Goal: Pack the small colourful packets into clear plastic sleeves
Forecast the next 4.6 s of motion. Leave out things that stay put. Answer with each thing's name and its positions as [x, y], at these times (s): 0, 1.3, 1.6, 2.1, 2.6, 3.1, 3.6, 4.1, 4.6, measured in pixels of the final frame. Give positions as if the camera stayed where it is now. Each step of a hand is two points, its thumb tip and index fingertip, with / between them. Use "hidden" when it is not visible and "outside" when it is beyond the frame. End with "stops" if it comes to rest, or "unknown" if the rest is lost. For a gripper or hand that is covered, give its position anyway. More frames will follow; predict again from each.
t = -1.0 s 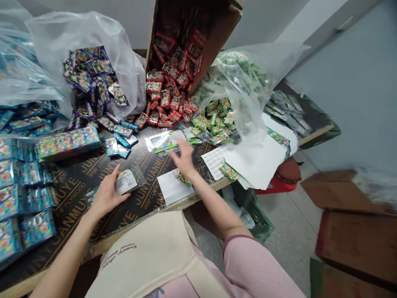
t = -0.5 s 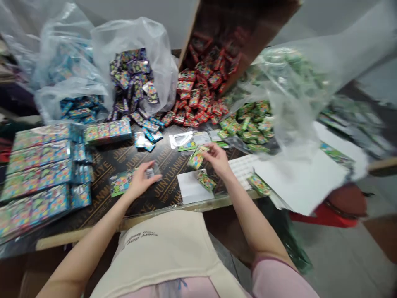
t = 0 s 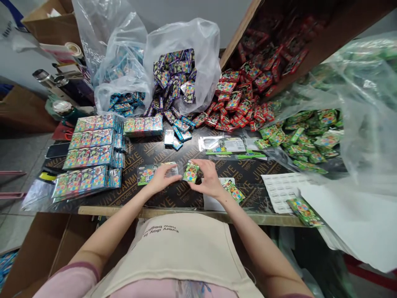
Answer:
clear plastic sleeve with printed card: [158, 173] [158, 170] [163, 172] [168, 172] [163, 160] [164, 160] [155, 162] [157, 156] [153, 159]
small green packet: [192, 171] [202, 159] stops
small green packet: hidden [169, 167] [174, 170] [171, 174] [175, 161] [180, 161] [179, 162] [178, 164] [197, 161]
left hand: [180, 178]/[177, 167] [163, 178]/[168, 173] [168, 180]/[174, 177] [159, 171]/[162, 161] [146, 159]/[142, 154] [148, 156]/[144, 153] [135, 153]/[133, 143] [133, 150]/[132, 143] [123, 150]/[119, 147]
right hand: [190, 181]/[190, 160] [187, 176]/[183, 176] [182, 177]/[176, 180] [180, 177]/[176, 170] [185, 161]/[178, 162] [186, 161]/[183, 164] [175, 171]/[174, 166] [188, 160]/[181, 162] [194, 159]/[200, 148]

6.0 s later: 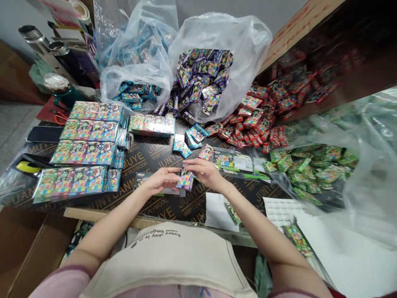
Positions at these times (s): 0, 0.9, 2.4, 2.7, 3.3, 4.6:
clear plastic sleeve with printed card: [158, 184] [159, 187] [161, 185] [168, 186] [161, 181] [189, 204]
small green packet: hidden [202, 168] [202, 168] [202, 168] [193, 174] hidden
small red packet: [207, 154] [207, 154] [206, 163] [192, 191] hidden hidden
small purple packet: [185, 180] [194, 187] hidden hidden hidden hidden
left hand: [180, 175]/[182, 170] [188, 185]/[186, 180] [171, 197]/[184, 180] [175, 197]/[187, 169] [170, 189]/[178, 163] [184, 180]/[184, 177]
right hand: [194, 167]/[186, 165] [188, 193]/[193, 180] [202, 172]/[207, 151] [188, 201]/[184, 178] [197, 180]/[188, 163] [205, 180]/[206, 171]

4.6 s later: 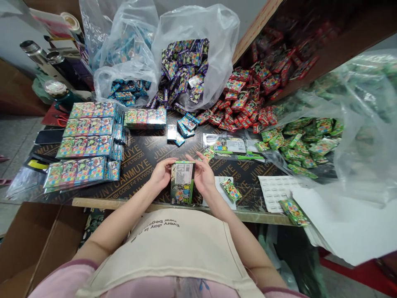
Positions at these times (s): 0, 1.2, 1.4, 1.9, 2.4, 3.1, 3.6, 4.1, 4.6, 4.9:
clear plastic sleeve with printed card: [182, 182] [189, 186] [189, 186] [189, 184] [188, 186] [188, 185] [177, 175] [182, 178] [183, 185] [181, 186]
white sticker backing sheet: [220, 192] [220, 192] [220, 192] [217, 193] [214, 190] [214, 190] [212, 188] [213, 188] [213, 188] [216, 192]
left hand: [176, 161]/[176, 159] [186, 167]/[183, 168] [184, 165]/[189, 165] [184, 165]/[190, 165] [184, 165]/[188, 165] [186, 165]/[186, 165] [173, 186]/[187, 177] [189, 175]/[197, 162] [181, 165]/[182, 162] [180, 168]/[178, 168]
right hand: [195, 159]/[197, 152] [204, 162]/[197, 164] [215, 168]/[214, 168] [215, 177]/[215, 180] [217, 164]/[219, 166] [191, 158]/[193, 145] [218, 173]/[218, 175] [218, 175]/[216, 175] [223, 175]/[219, 177] [205, 161]/[206, 163]

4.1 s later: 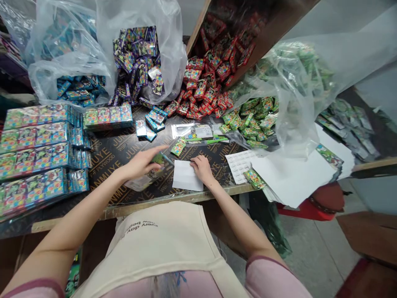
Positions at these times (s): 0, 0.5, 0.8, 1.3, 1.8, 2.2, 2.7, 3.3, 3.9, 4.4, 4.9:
clear plastic sleeve with printed card: [148, 171] [152, 178] [150, 179] [146, 183] [128, 138] [105, 114] stops
clear plastic sleeve with printed card: hidden hidden hidden hidden [191, 132] [192, 132] [137, 137] [140, 172] [144, 168] [147, 178] [144, 178]
left hand: [160, 168]/[166, 154] [151, 160]/[152, 156] [150, 162]/[148, 164] [152, 162]/[146, 164] [129, 148]/[130, 139] [120, 124]/[122, 115] [143, 139]/[152, 132] [149, 178]/[154, 159] [143, 159]/[142, 168] [143, 162]/[149, 162] [134, 157]/[139, 156]
right hand: [192, 162]/[190, 162] [195, 161]/[192, 164] [172, 151]/[175, 153] [144, 159]/[152, 159] [181, 135]/[179, 123] [198, 138]/[192, 130] [150, 155]/[142, 144] [148, 174]/[147, 160] [147, 166]/[144, 154] [157, 147]/[154, 153] [151, 156]/[153, 153]

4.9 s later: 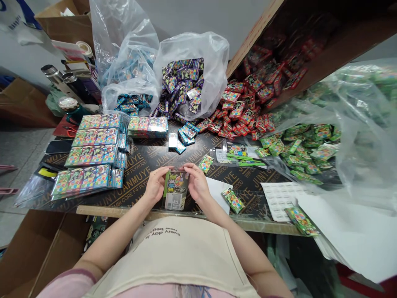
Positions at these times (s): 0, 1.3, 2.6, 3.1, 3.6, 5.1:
clear plastic sleeve with printed card: [176, 189] [173, 190] [157, 177] [158, 173] [159, 172] [163, 174]
small blue packet: [181, 147] [181, 147] [189, 163] [181, 176] hidden hidden
left hand: [169, 167]/[172, 167] [173, 179]/[173, 174] [168, 194]/[182, 179] [175, 185]/[177, 158] [175, 184]/[177, 158] [169, 187]/[173, 158]
right hand: [184, 169]/[186, 166] [184, 177]/[181, 175] [188, 170]/[189, 154] [181, 186]/[180, 168] [179, 147]/[178, 135] [183, 188]/[181, 165]

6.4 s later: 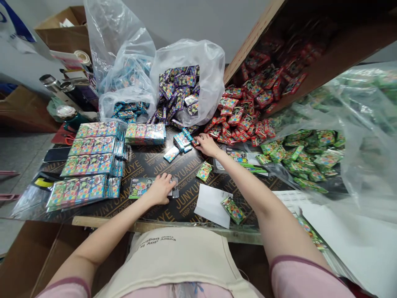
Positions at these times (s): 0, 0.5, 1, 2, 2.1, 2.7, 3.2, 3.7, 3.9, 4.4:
clear plastic sleeve with printed card: [153, 187] [152, 188] [152, 188] [160, 184] [160, 184] [162, 177] [175, 200] [174, 199] [175, 201] [177, 202]
small green packet: [205, 171] [205, 171] [205, 171] [200, 173] [196, 176] [173, 171] hidden hidden hidden hidden
small red packet: [197, 142] [185, 164] [182, 175] hidden hidden hidden hidden hidden hidden hidden
left hand: [166, 199]/[174, 186] [181, 179]/[176, 161] [177, 188]/[176, 173] [168, 194]/[170, 166] [168, 195]/[170, 166] [172, 187]/[164, 158] [170, 175]/[172, 177] [173, 175]/[170, 175] [173, 176]/[172, 176] [176, 182]/[173, 179]
right hand: [197, 146]/[194, 138] [191, 159]/[189, 164] [181, 185]/[182, 166] [199, 180]/[200, 161] [197, 182]/[196, 162] [182, 181]/[189, 159] [185, 173]/[189, 168] [183, 175]/[183, 174] [182, 176]/[183, 176] [187, 180]/[184, 181]

